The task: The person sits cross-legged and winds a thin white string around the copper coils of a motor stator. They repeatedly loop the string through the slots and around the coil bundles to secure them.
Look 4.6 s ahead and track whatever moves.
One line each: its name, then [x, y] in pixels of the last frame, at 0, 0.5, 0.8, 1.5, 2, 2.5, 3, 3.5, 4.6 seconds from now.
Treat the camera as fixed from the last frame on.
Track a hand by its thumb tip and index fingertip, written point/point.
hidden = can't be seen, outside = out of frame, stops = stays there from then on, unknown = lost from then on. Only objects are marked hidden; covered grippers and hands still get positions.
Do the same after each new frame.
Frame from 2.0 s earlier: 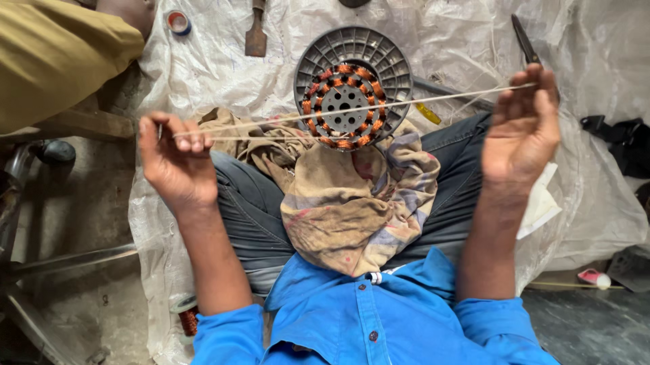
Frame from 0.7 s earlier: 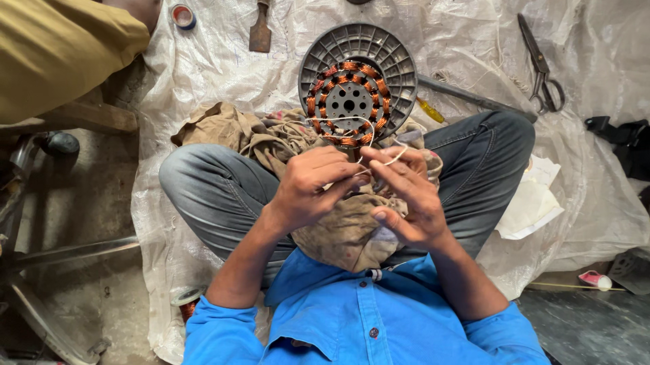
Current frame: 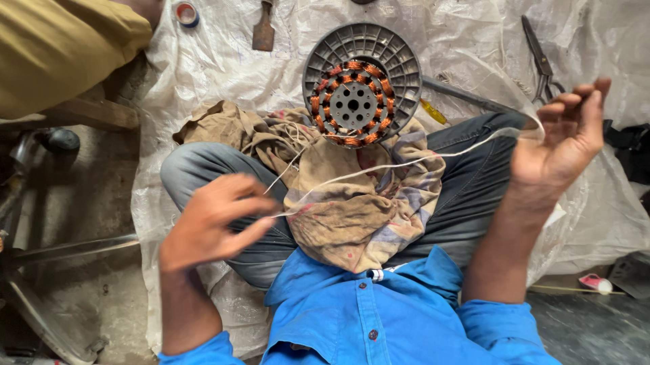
thin white string: [350, 175] [364, 188] [365, 190] [346, 198] [344, 195] [345, 194] [346, 195] [347, 194] [373, 134]
left hand: [267, 221]/[265, 203] [365, 161]/[366, 151] [349, 182]/[351, 171] [359, 153]/[353, 144] [343, 126]/[339, 124] [349, 132]/[342, 129] [359, 149]/[354, 131] [362, 149]/[360, 138] [364, 171]/[382, 169]
right hand: [603, 92]/[603, 82] [388, 146]/[388, 134] [384, 151]/[390, 140] [380, 144]/[394, 138] [374, 108]/[382, 105] [370, 100]/[375, 97] [361, 93]/[366, 86] [357, 108]/[361, 96] [476, 127]/[471, 129]

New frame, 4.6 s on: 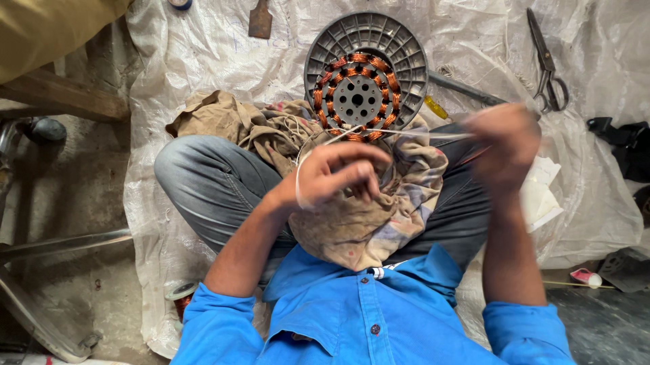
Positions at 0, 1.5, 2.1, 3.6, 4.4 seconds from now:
thin white string: [376, 131] [353, 122] [347, 123] [465, 118] [380, 171]
left hand: [367, 171]/[385, 168] [314, 114]/[343, 126] [332, 127]/[344, 137] [314, 128]/[326, 128] [320, 119]/[327, 111]
right hand: [481, 125]/[476, 128] [395, 148]/[399, 138] [376, 146]/[384, 143] [618, 104]/[639, 95] [393, 191]/[388, 185]

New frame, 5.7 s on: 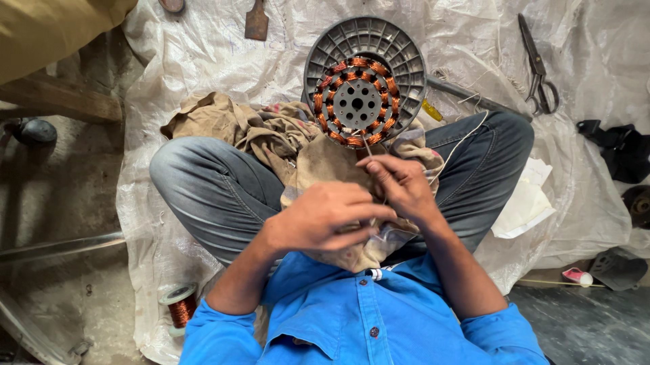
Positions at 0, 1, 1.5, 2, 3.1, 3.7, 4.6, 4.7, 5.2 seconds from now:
thin white string: [437, 172] [359, 163] [343, 168] [345, 168] [403, 177] [424, 179] [396, 214] [422, 194] [397, 188]
left hand: [372, 232]/[385, 215] [347, 149]/[353, 126] [339, 159]/[350, 132] [349, 152]/[358, 134] [365, 198]/[367, 188] [374, 212]/[366, 183] [349, 249]/[350, 243] [336, 240]/[339, 227] [375, 221]/[369, 214]
right hand: [372, 167]/[360, 165] [359, 180]/[350, 161] [346, 194]/[330, 175] [352, 196]/[335, 178] [459, 139]/[459, 139] [405, 232]/[397, 189] [533, 134]/[519, 116] [601, 109]/[584, 92] [465, 178]/[449, 137]

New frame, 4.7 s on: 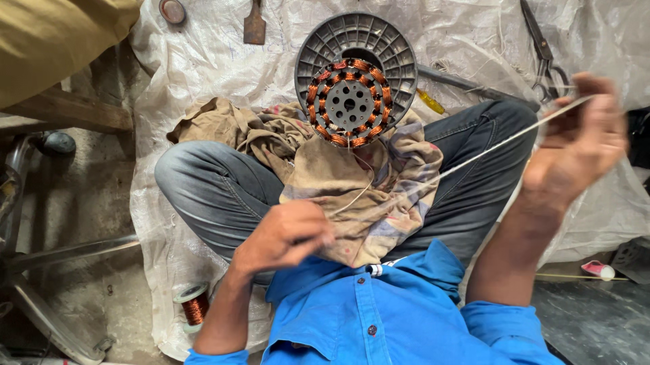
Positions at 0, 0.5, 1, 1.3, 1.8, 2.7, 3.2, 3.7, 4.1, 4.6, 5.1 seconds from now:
thin white string: [416, 189] [390, 183] [344, 196] [352, 192] [347, 192] [348, 190] [351, 191] [352, 191] [352, 191] [331, 172] [351, 135]
left hand: [333, 237]/[335, 224] [369, 217]/[364, 210] [314, 201]/[311, 172] [364, 163]/[369, 146] [354, 159]/[345, 153] [338, 150]/[327, 160] [333, 141]/[319, 151] [343, 149]/[342, 135] [353, 154]/[353, 143] [374, 204]/[376, 199] [347, 171]/[365, 170]
right hand: [599, 93]/[582, 76] [456, 170]/[441, 130] [455, 139]/[444, 131] [376, 162]/[371, 160] [375, 152]/[383, 142] [368, 107]/[371, 104] [362, 98]/[368, 97] [357, 119]/[360, 110] [356, 119]/[360, 106] [359, 222]/[349, 212] [533, 112]/[517, 97]

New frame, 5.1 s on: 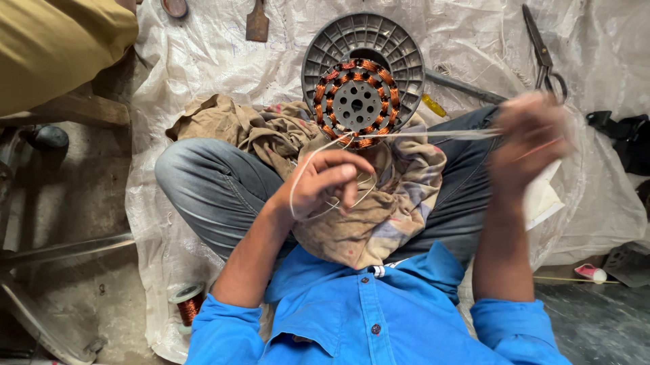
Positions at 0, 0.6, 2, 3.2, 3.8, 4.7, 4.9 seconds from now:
thin white string: [355, 137] [360, 167] [376, 203] [356, 183] [354, 186] [362, 185] [360, 187]
left hand: [352, 173]/[369, 173] [330, 150]/[349, 149] [414, 274]/[407, 267] [349, 138]/[349, 124] [350, 147]/[351, 125] [351, 153]/[349, 134] [352, 153]/[352, 134]
right hand: [538, 119]/[522, 104] [472, 137]/[460, 143] [431, 147]/[413, 158] [354, 198]/[346, 192] [351, 203]/[343, 196] [373, 193]/[361, 205] [372, 194]/[359, 210]

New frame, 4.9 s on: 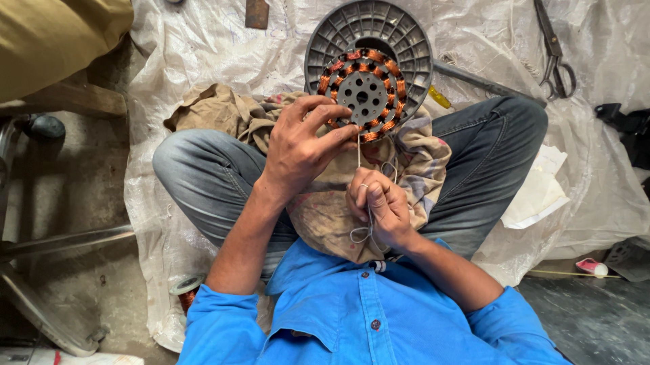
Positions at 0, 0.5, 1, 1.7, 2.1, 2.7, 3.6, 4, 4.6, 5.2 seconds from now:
thin white string: [363, 182] [359, 183] [381, 208] [376, 209] [378, 206] [376, 205] [375, 206] [375, 207] [341, 197] [329, 178]
left hand: [354, 148]/[354, 128] [357, 145]/[358, 125] [349, 189]/[372, 167] [363, 164]/[364, 154] [360, 156]/[359, 149] [357, 150]/[342, 149] [339, 143]/[334, 132] [354, 152]/[361, 138] [371, 198]/[382, 175] [347, 160]/[367, 149]
right hand: [374, 190]/[361, 206] [361, 193]/[357, 205] [431, 172]/[411, 169] [383, 166]/[388, 152] [400, 139]/[407, 136] [400, 112]/[414, 113] [376, 79]/[384, 79] [367, 99]/[375, 92] [377, 184]/[371, 174] [478, 153]/[477, 150]

